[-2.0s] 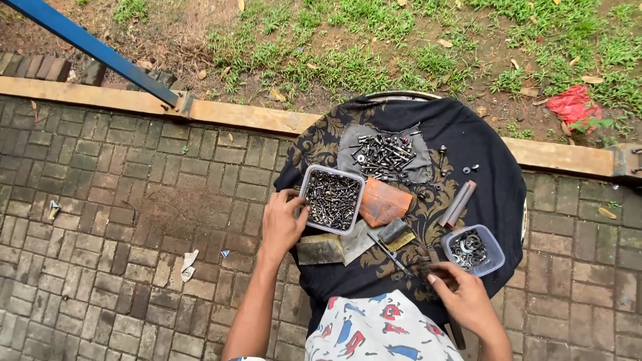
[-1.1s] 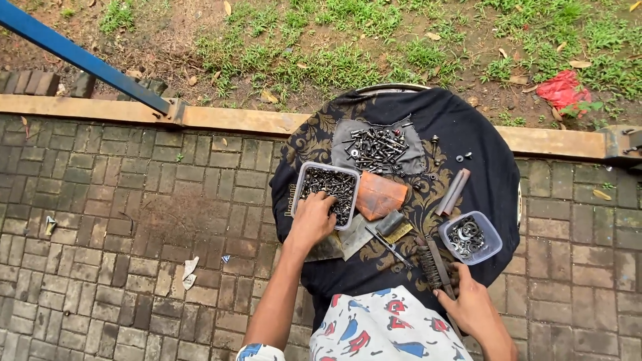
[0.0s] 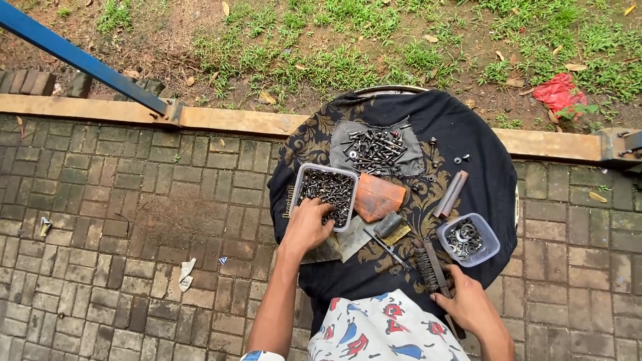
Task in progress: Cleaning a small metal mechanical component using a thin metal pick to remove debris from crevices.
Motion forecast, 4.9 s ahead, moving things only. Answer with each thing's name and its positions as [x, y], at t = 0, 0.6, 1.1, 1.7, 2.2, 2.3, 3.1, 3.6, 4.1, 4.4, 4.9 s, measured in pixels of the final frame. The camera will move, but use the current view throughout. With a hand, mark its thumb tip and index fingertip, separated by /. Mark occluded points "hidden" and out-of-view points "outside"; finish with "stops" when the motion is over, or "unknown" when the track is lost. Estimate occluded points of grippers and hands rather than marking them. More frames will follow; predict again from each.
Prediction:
wire brush with wooden handle: [439, 280] [433, 281] [432, 281] [432, 281] [433, 280] [432, 282] [433, 280] [431, 277] [429, 269] [418, 257] [416, 259]
left hand: [332, 221]/[331, 206] [321, 207]/[326, 199] [341, 219]/[339, 208] [339, 205]/[334, 195] [339, 209]/[337, 214] [337, 208]/[336, 211] [344, 208]/[340, 213] [342, 216]/[339, 206] [345, 215]/[343, 207] [331, 219]/[333, 211] [339, 212]/[347, 206]
right hand: [434, 296]/[444, 270] [432, 295]/[436, 269] [431, 293]/[434, 269] [431, 293]/[434, 268] [429, 291]/[434, 268] [429, 292]/[434, 269] [429, 291]/[434, 269] [429, 292]/[433, 266] [433, 282]/[430, 257] [422, 272]/[417, 247] [420, 276]/[416, 250]

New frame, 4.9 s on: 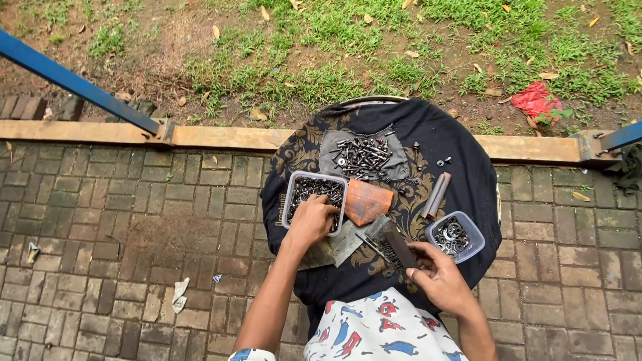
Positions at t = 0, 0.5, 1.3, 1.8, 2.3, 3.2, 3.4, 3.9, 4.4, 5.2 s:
wire brush with wooden handle: [405, 256] [405, 241] [416, 239] [437, 247] [429, 275] [441, 261] [427, 258] [443, 268] [432, 246] [429, 249]
small metal bolt: hidden [362, 226] [397, 246] [411, 261] [412, 265] [413, 273] [412, 275] [412, 265] [397, 261] [400, 261]
left hand: [330, 215]/[338, 209] [364, 231]/[362, 226] [401, 251]/[388, 254] [413, 265]/[399, 261] [406, 278]/[399, 273] [416, 284]/[399, 277] [414, 286]/[399, 278] [410, 278]/[399, 270] [393, 265]/[392, 257] [396, 271]/[392, 265]
right hand: [409, 272]/[405, 247] [403, 250]/[407, 236] [419, 257]/[430, 233] [443, 265]/[455, 241] [441, 292]/[449, 259] [453, 279]/[461, 249] [438, 273]/[440, 243] [458, 286]/[456, 251] [440, 265]/[442, 242] [439, 270]/[439, 243]

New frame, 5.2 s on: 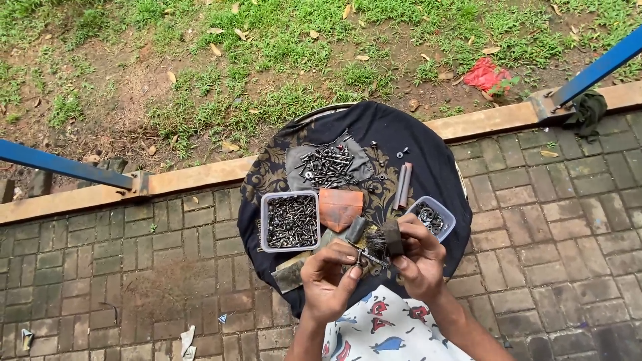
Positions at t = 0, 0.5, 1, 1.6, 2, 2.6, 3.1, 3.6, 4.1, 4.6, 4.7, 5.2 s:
wire brush with wooden handle: [391, 240] [394, 244] [383, 263] [387, 267] [374, 277] [354, 292] stops
small metal bolt: [359, 258] [354, 260] [357, 266] [358, 264] [342, 264] [320, 264] [320, 269] [337, 269] [340, 260] [345, 266] stops
thin metal pick: [372, 258] [372, 258] hidden hidden hidden [359, 251] [362, 259] [405, 262] [412, 251] [417, 245] [411, 266] [414, 259]
left hand: [357, 268]/[352, 264] [352, 267]/[342, 271] [362, 274]/[347, 275] [357, 274]/[346, 274] [348, 285]/[339, 279] [313, 276]/[311, 267] [316, 279]/[314, 272] [335, 275]/[329, 270] [338, 267]/[334, 264] [344, 275]/[342, 269] [348, 275]/[345, 271] [347, 276]/[340, 278]
right hand: [398, 258]/[394, 232] [401, 260]/[407, 233] [393, 277]/[394, 246] [405, 283]/[399, 246] [388, 288]/[385, 254] [367, 266]/[366, 249] [376, 270]/[382, 269] [362, 271]/[372, 264] [366, 252]/[379, 249] [374, 249]/[384, 245] [369, 275]/[379, 268] [373, 267]/[384, 262]

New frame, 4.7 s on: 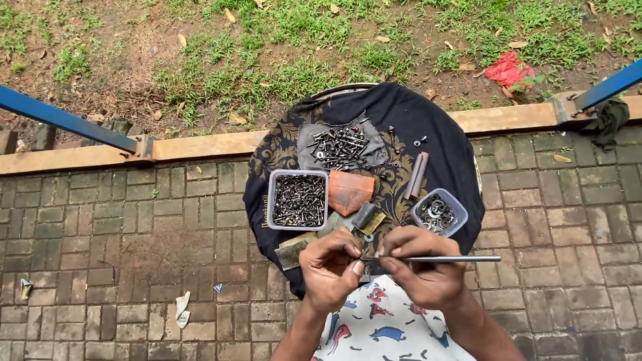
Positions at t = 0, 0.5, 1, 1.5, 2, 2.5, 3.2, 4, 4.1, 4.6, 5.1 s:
small metal bolt: [361, 256] [363, 256] [362, 255] [364, 256] [368, 263] [369, 264] [368, 262] [365, 251] [364, 247] [361, 240] [363, 241]
thin metal pick: [431, 259] [436, 252] [432, 261] [434, 261] [444, 263] [441, 264] [442, 238] [429, 241] [432, 236] [428, 253] [427, 268]
left hand: [363, 261]/[359, 256] [362, 261]/[354, 263] [361, 260]/[349, 264] [363, 262]/[349, 267] [366, 271]/[359, 270] [366, 272]/[358, 274] [368, 275]/[361, 266] [366, 263]/[359, 256] [365, 260]/[357, 257] stops
right hand: [385, 263]/[397, 257] [390, 256]/[402, 251] [386, 263]/[398, 258] [389, 264]/[402, 258] [398, 271]/[410, 263] [393, 272]/[403, 266] [399, 250]/[410, 245] [383, 249]/[394, 246] [390, 233]/[400, 236] [387, 248]/[397, 248] [384, 258]/[394, 256]

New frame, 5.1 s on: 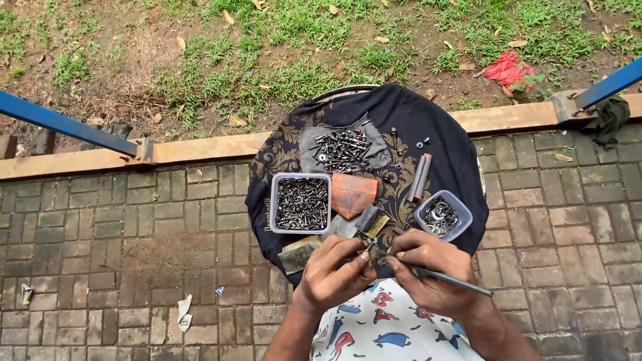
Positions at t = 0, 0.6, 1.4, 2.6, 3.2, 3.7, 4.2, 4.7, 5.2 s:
small metal bolt: [369, 247] [370, 252] [366, 289] hidden [321, 285] hidden hidden hidden hidden
thin metal pick: [436, 275] [441, 279] [443, 309] [369, 243] [357, 238] stops
left hand: [372, 266]/[362, 259] [373, 270]/[363, 260] [361, 298]/[351, 300] [320, 286]/[326, 285] [316, 291]/[325, 277] [271, 284]/[271, 278] [292, 298]/[303, 299] [304, 316]/[308, 303] [304, 316]/[307, 304]
right hand: [392, 264]/[402, 262] [393, 268]/[406, 265] [402, 308]/[417, 306] [366, 272]/[367, 267] [325, 290]/[326, 277] [314, 309]/[318, 307] [307, 314]/[306, 308] [309, 312]/[307, 316] [308, 313]/[311, 317]

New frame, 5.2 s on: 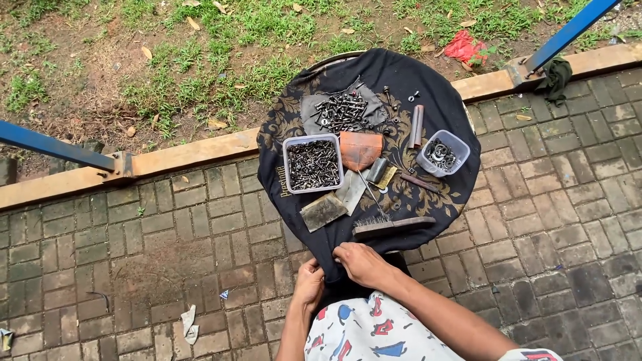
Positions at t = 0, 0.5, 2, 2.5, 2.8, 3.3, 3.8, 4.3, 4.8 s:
orange sandpaper sheet: [360, 150] [360, 150] [362, 146] [361, 143] [389, 136] [389, 121] [360, 130] stops
worn yellowish-gray sandpaper piece: [323, 212] [323, 212] [323, 212] [323, 212] [323, 212] [323, 212] [323, 212] [306, 218] [282, 225]
left hand: [335, 265]/[334, 255] [333, 264]/[333, 256] [301, 222]/[295, 226] [303, 220]/[300, 222] [302, 220]/[301, 223] [303, 221]/[302, 225] [324, 213]/[291, 208] [303, 223]/[296, 227] [290, 232]/[287, 232]
right hand: [339, 257]/[343, 261] [336, 259]/[345, 261] [396, 153]/[394, 151] [376, 148]/[368, 131] [408, 134]/[397, 128] [399, 131]/[392, 114] [383, 183]/[377, 175] [372, 179]/[363, 177] [358, 190]/[349, 189]

